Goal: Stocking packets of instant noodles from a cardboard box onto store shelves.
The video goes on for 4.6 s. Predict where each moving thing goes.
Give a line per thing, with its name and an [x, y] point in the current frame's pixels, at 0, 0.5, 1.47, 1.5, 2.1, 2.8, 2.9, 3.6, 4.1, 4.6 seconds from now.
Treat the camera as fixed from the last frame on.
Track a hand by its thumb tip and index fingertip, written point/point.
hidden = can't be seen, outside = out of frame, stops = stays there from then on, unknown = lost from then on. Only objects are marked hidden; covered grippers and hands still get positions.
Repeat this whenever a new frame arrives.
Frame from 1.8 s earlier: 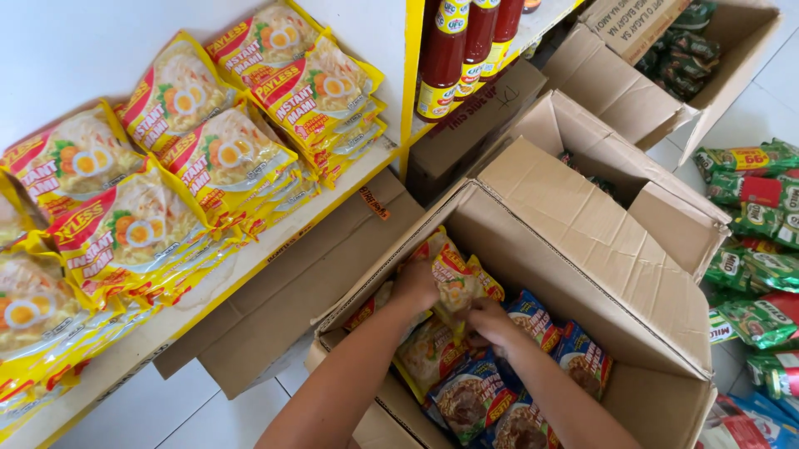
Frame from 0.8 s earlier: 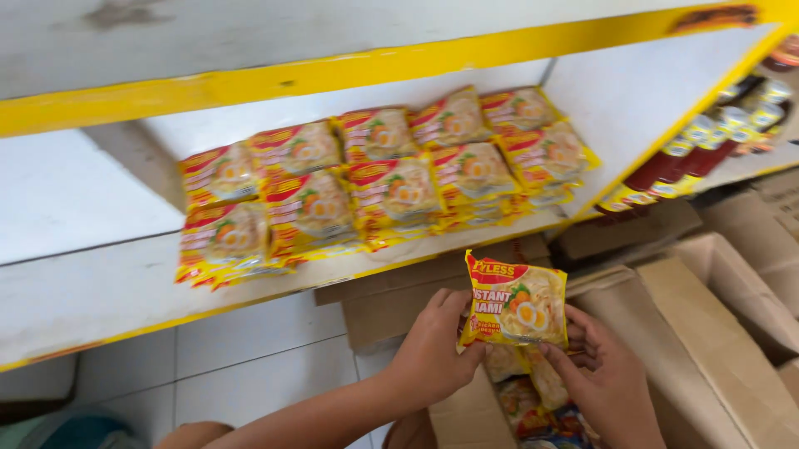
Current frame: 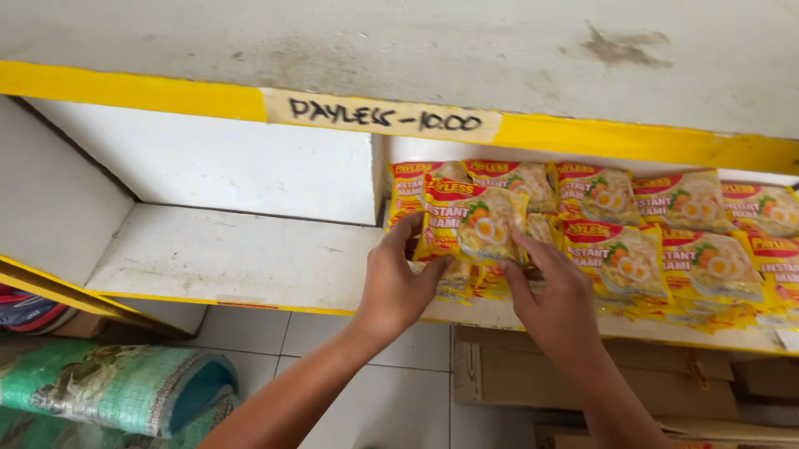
yellow instant noodle packet: [472, 222] [428, 183] [436, 198] stops
left hand: [449, 256]/[429, 215] [406, 208]/[389, 180] [460, 257]/[446, 220] [473, 266]/[459, 227] outside outside outside outside outside outside
right hand: [505, 262]/[517, 232] [459, 212]/[461, 190] [547, 261]/[554, 232] [559, 267]/[567, 240] outside outside outside outside outside outside

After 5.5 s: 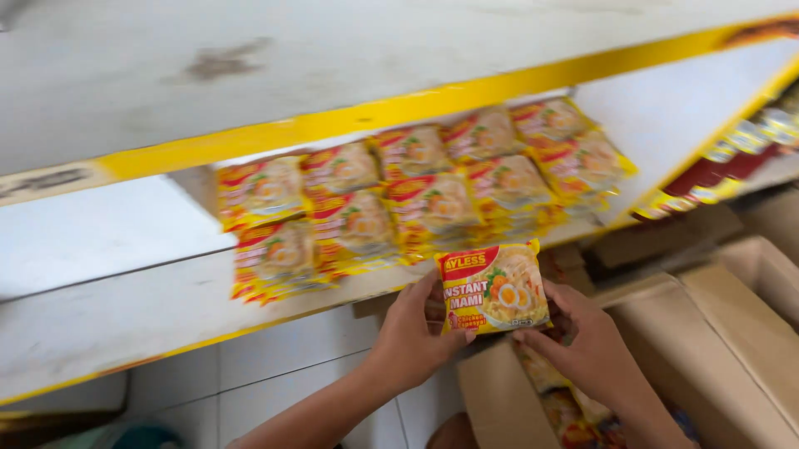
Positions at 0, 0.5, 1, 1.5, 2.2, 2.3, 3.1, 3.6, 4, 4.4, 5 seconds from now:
yellow instant noodle packet: [492, 288] [326, 231] [287, 234] [283, 230] [283, 241] stops
yellow instant noodle packet: hidden hidden hidden hidden hidden [615, 380] [615, 380] [619, 380] [620, 381] [630, 367] [663, 341]
left hand: [469, 335]/[444, 274] [297, 273]/[274, 233] [265, 266]/[228, 236] [266, 266]/[237, 238] [309, 245]/[292, 210] [342, 247]/[327, 211] [633, 371]/[623, 349] [613, 379]/[606, 369] [633, 382]/[609, 360] [631, 363]/[627, 333] [650, 359]/[627, 324]
right hand: [521, 337]/[523, 282] [350, 266]/[363, 220] [297, 264]/[306, 219] [301, 263]/[298, 226] [395, 267]/[397, 238] [425, 274]/[428, 244] [656, 380]/[658, 363] [642, 397]/[643, 384] [637, 397]/[641, 375] [644, 390]/[670, 413] [674, 385]/[694, 355]

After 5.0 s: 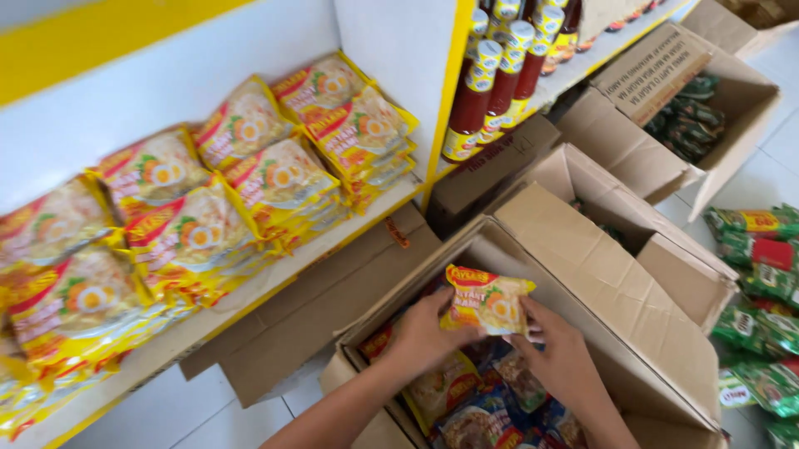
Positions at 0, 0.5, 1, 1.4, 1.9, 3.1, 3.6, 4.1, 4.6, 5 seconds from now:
yellow instant noodle packet: [488, 301] [414, 232] [325, 129] hidden hidden [314, 101] stops
yellow instant noodle packet: [401, 340] [401, 340] [401, 340] [401, 340] [401, 340] [401, 340] [413, 330] [428, 342] [447, 322] [448, 295]
left hand: [478, 325]/[458, 291] [404, 284]/[379, 237] [324, 150]/[294, 121] [312, 136]/[318, 136] [315, 142]/[319, 135] [431, 329]/[421, 320] [418, 337]/[419, 343] [414, 338]/[418, 346] [419, 331]/[418, 337] [423, 335]/[418, 316]
right hand: [511, 337]/[522, 298] [458, 266]/[466, 214] [364, 119]/[345, 87] [357, 114]/[359, 106] [353, 115]/[357, 113] [448, 309]/[448, 289] [428, 343]/[432, 328] [444, 341]/[440, 335] [481, 314]/[478, 311] [490, 292]/[485, 279]

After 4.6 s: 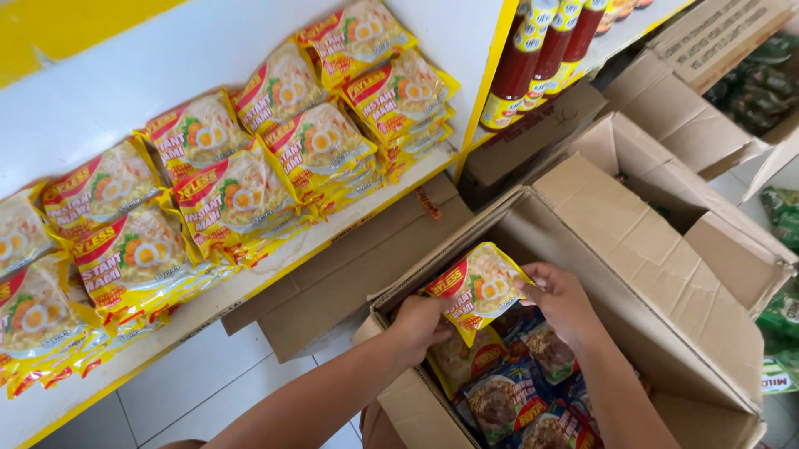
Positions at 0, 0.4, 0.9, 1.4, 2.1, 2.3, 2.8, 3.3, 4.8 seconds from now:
yellow instant noodle packet: [479, 289] [485, 263] [436, 146] [388, 96] [407, 96] stops
yellow instant noodle packet: [466, 355] [466, 355] [466, 355] [466, 355] [466, 355] [466, 355] [466, 355] [488, 350] [533, 270]
left hand: [450, 298]/[448, 303] [458, 301]/[453, 282] [422, 207]/[398, 168] [390, 149]/[350, 103] [381, 130]/[331, 74] [392, 136]/[348, 77] [502, 290]/[493, 282] [494, 320]/[489, 340] [509, 262]/[496, 256]
right hand: [515, 283]/[513, 280] [531, 260]/[525, 247] [469, 189]/[480, 124] [426, 128]/[424, 83] [435, 134]/[439, 80] [458, 155]/[467, 111] [530, 303]/[535, 269] [514, 335]/[509, 313] [535, 325]/[553, 272]

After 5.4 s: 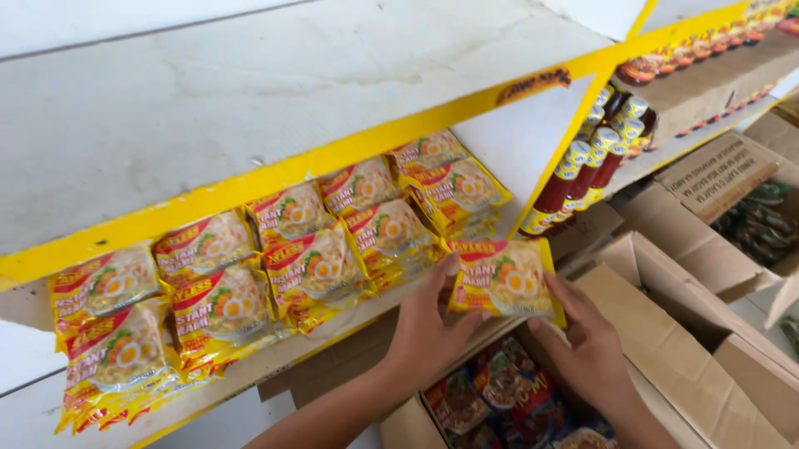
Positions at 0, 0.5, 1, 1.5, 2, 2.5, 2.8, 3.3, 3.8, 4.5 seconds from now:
yellow instant noodle packet: [503, 278] [433, 173] [431, 162] [428, 153] [426, 146] stops
blue instant noodle packet: hidden hidden hidden hidden [585, 440] [585, 440] [577, 428] [568, 431] [569, 417] [558, 407]
left hand: [488, 318]/[459, 258] [420, 184]/[397, 164] [409, 173]/[405, 167] [410, 170]/[409, 163] [501, 264]/[480, 226] [566, 425]/[546, 388] outside/[555, 444] [569, 440]/[540, 438] [571, 423]/[542, 377] [539, 409]/[514, 373]
right hand: [534, 322]/[548, 273] [466, 176]/[462, 147] [445, 160]/[448, 148] [449, 165]/[452, 151] [526, 284]/[536, 256] [607, 444]/[611, 425] [609, 445]/[608, 426] outside/[589, 412] [578, 431]/outside outside/[594, 405]

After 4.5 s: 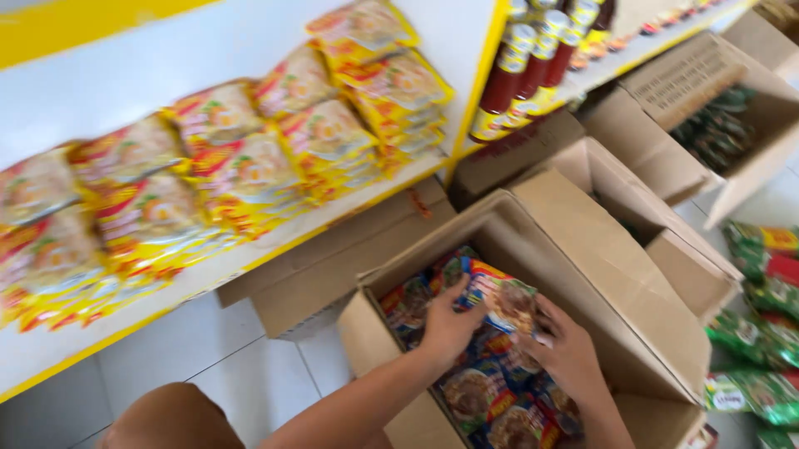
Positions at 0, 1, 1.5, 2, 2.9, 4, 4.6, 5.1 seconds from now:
blue instant noodle packet: [501, 299] [72, 379] outside outside [22, 213] [23, 213] [23, 213] hidden
left hand: [481, 301]/[463, 274] [44, 447]/outside outside outside outside outside [432, 348]/[434, 319] [497, 373]/[481, 362]
right hand: [515, 335]/[534, 296] [117, 407]/[106, 336] outside outside [45, 227]/[27, 184] [178, 240]/[175, 201] [477, 343]/[486, 316] [514, 382]/[515, 369]

